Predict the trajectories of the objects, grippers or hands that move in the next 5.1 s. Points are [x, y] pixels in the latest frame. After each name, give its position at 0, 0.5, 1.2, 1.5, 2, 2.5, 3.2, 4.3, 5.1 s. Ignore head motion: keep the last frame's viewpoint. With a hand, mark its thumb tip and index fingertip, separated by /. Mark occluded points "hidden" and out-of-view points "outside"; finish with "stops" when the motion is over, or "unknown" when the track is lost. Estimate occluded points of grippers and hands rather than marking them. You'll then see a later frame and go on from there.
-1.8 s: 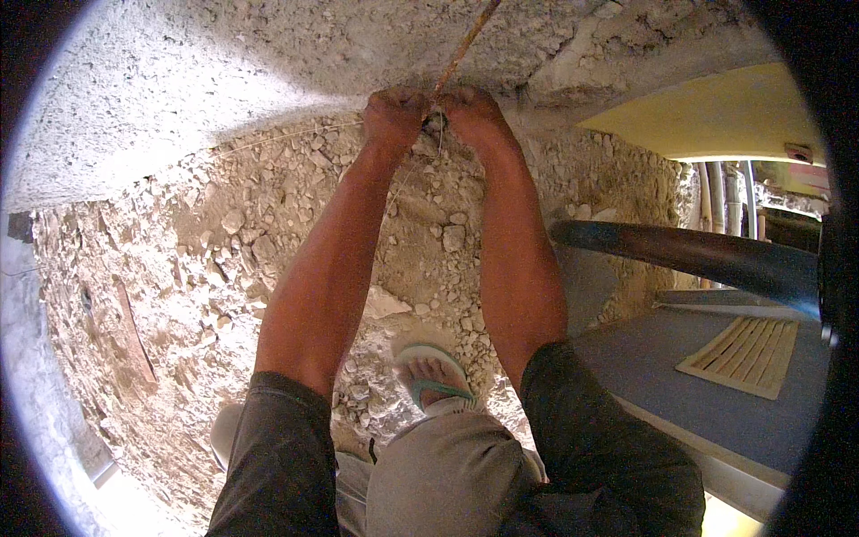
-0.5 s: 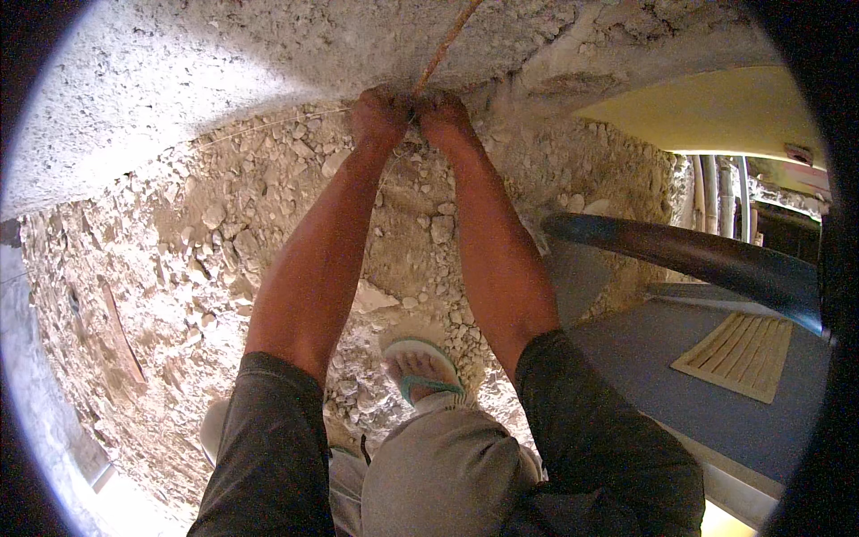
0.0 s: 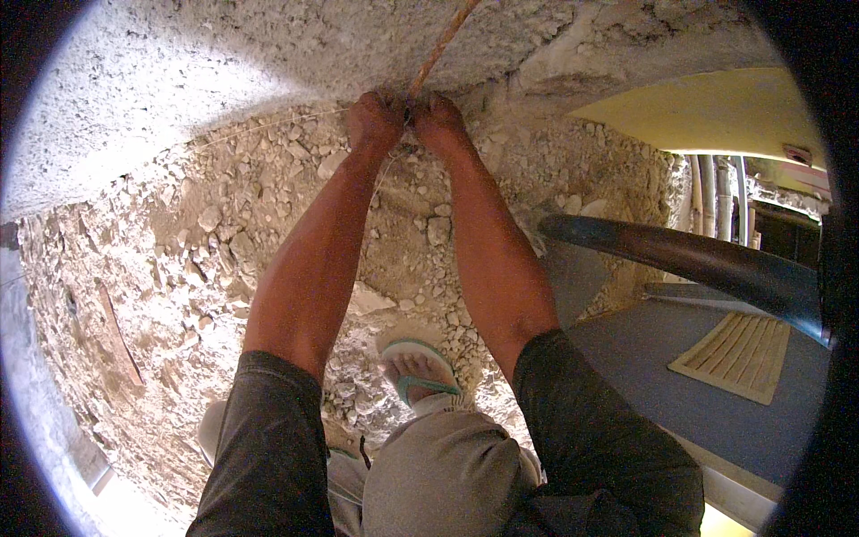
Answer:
left hand: [400, 102]/[382, 105] [404, 107]/[384, 106] [402, 131]/[394, 126] [406, 119]/[400, 107] [404, 118]/[392, 107] [405, 136]/[389, 133] [407, 129]/[396, 123] [407, 127]/[395, 106] [403, 116]/[400, 99]
right hand: [409, 103]/[417, 109] [402, 104]/[414, 115] [407, 108]/[420, 109] [412, 115]/[421, 116] [410, 111]/[422, 115] [409, 111]/[419, 112] [411, 119]/[411, 114] stops

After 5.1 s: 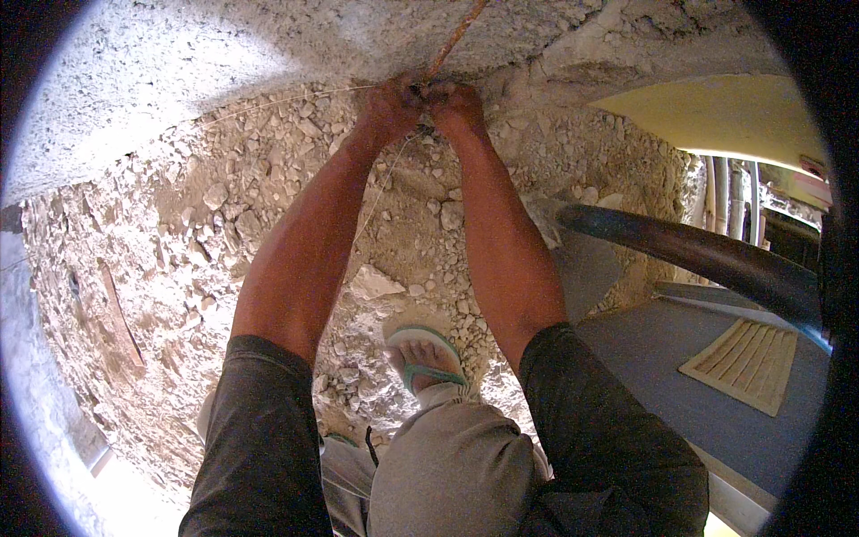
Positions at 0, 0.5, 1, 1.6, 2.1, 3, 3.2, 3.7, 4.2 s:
thin white string: [420, 97] [425, 97] [419, 93] [420, 90] [408, 121] [424, 133] [420, 136] [418, 132] [426, 128]
left hand: [423, 96]/[419, 79] [413, 105]/[420, 80] [405, 105]/[408, 86] [407, 99]/[400, 77] [395, 161]/[389, 148] [410, 186]/[404, 180] [408, 189]/[401, 182] stops
right hand: [427, 98]/[433, 97] [438, 102]/[442, 99] [434, 92]/[443, 85] [444, 87]/[455, 78] [442, 87]/[456, 84] [428, 93]/[431, 92] [431, 92]/[434, 92] [436, 86]/[448, 79] [437, 84]/[451, 73]

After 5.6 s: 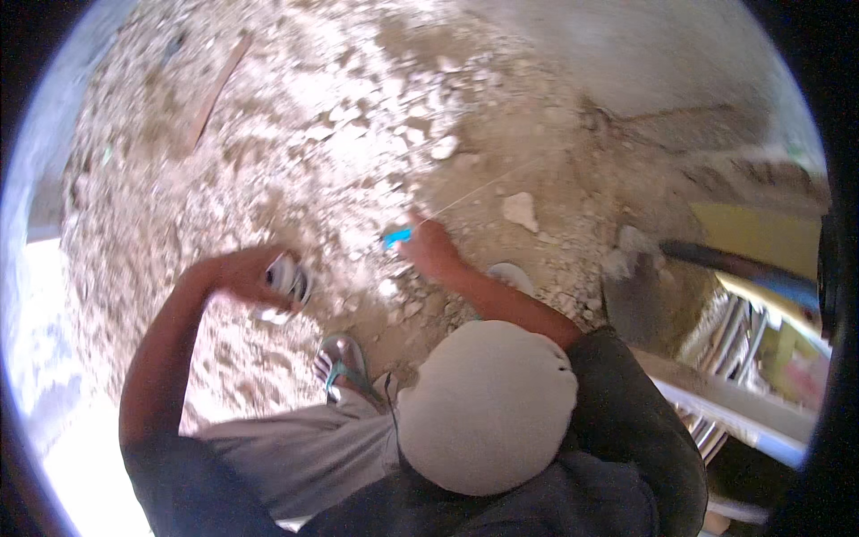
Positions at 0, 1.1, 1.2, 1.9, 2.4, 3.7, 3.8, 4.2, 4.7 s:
black spools wound with white string: [286, 281] [308, 368] [310, 384] outside outside outside outside outside hidden
turquoise lighter: [397, 238] [502, 291] [506, 305] outside outside outside outside outside outside
thin white string: [463, 199] [364, 314] [366, 322] [394, 437] outside outside outside outside outside
left hand: [293, 311]/[293, 261] [343, 338]/[327, 335] [339, 343]/[322, 346] [435, 459]/[455, 478] [468, 478]/[460, 497] [388, 525]/outside [392, 519]/[384, 536] [404, 534]/outside outside
right hand: [402, 244]/[405, 224] [503, 261]/[482, 285] [517, 273]/[503, 296] outside/[494, 523] outside outside outside outside outside

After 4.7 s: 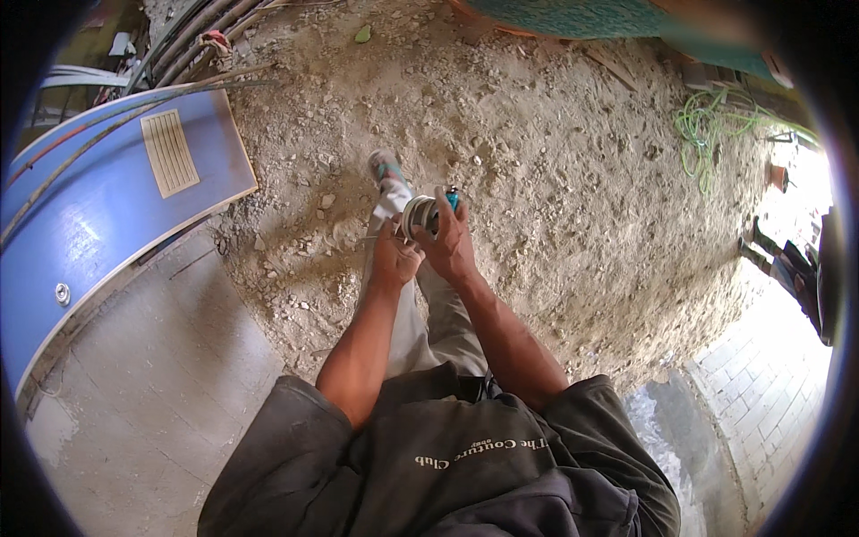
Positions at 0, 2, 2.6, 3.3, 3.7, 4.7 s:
black spools wound with white string: [420, 219] [731, 302] [732, 299] [749, 281] [761, 274] [774, 259]
turquoise lighter: [452, 199] [737, 293] [750, 279] [772, 282] [777, 275] [782, 245]
left hand: [389, 216]/[404, 211] [696, 283]/[704, 280] [725, 292]/[728, 277] [725, 280]/[723, 273] [741, 277]/[746, 260] [729, 277]/[733, 266]
right hand: [415, 232]/[441, 192] [726, 310]/[739, 291] [746, 299]/[748, 278] [766, 297]/[772, 274] [771, 289]/[780, 267] [774, 267]/[777, 247]

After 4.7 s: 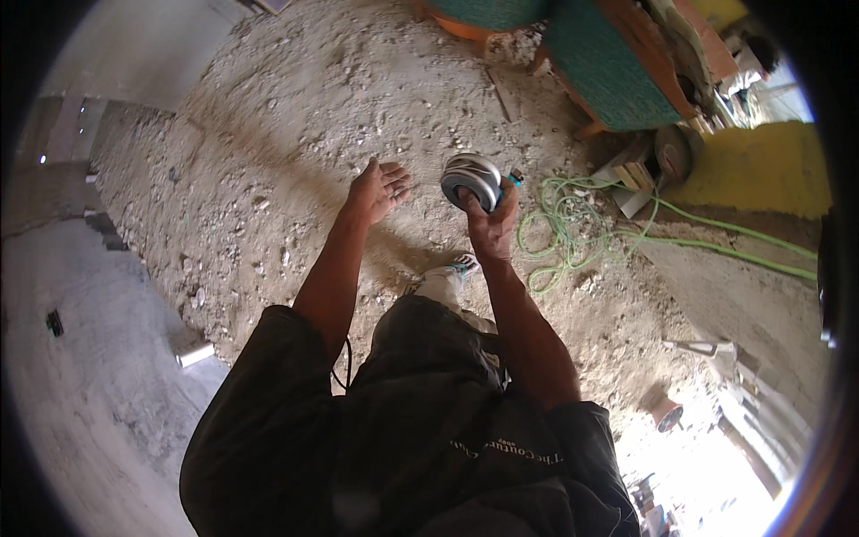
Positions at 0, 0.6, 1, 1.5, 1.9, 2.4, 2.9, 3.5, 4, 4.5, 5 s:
black spools wound with white string: [471, 183] [525, 222] [509, 257] [501, 257] [512, 258] [515, 249] [515, 244] [501, 267] [552, 275] [607, 317] [614, 337]
turquoise lighter: [511, 183] [554, 218] [546, 252] [519, 277] [546, 253] [550, 254] [557, 249] [541, 246] [554, 277] [603, 329] [641, 363]
left hand: [373, 159]/[397, 167] [525, 190]/[516, 157] [521, 261]/[510, 239] [501, 280]/[510, 242] [498, 273]/[507, 231] [494, 225]/[495, 221] [487, 220]/[485, 216] [481, 199]/[477, 194] [538, 251]/[533, 253] [600, 315]/[595, 305] [593, 307]/[595, 317]
right hand: [465, 194]/[493, 178] [522, 235]/[527, 211] [509, 259]/[525, 245] [515, 265]/[509, 250] [527, 259]/[535, 237] [533, 255]/[539, 232] [526, 251]/[534, 241] [506, 271]/[517, 252] [520, 282]/[543, 265] [582, 325]/[613, 323] [622, 350]/[652, 357]

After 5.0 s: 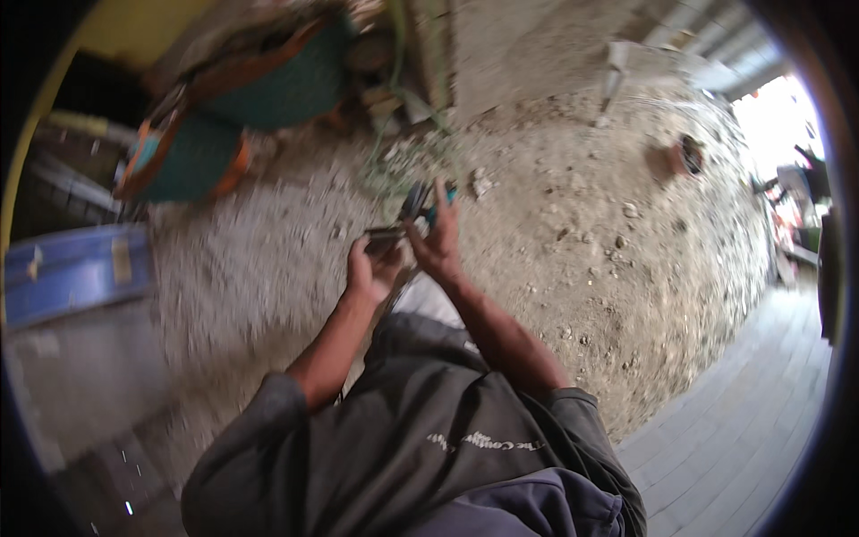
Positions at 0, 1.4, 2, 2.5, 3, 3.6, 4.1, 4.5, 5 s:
black spools wound with white string: [400, 223] [374, 247] [380, 230] [370, 219] [365, 206] [386, 146] [415, 208] [459, 310] [504, 301]
turquoise lighter: [444, 199] [373, 208] [378, 212] [377, 206] [371, 181] [411, 136] [410, 158] [441, 271] [440, 283]
thin white string: hidden [368, 230] hidden hidden hidden [389, 159] [428, 219] [381, 287] [473, 286]
left hand: [363, 233]/[384, 232] [341, 232]/[352, 224] [344, 233]/[357, 231] [346, 227]/[355, 224] [324, 249]/[330, 246] [332, 216]/[338, 213] [405, 227]/[406, 218] [428, 351]/[438, 306] [502, 302]/[477, 312]
right hand: [410, 221]/[441, 181] [388, 226]/[383, 223] [392, 236]/[385, 224] [382, 237]/[378, 221] [384, 210]/[369, 202] [411, 112]/[387, 123] [432, 181]/[412, 190] [473, 271]/[457, 292] [470, 282]/[463, 300]

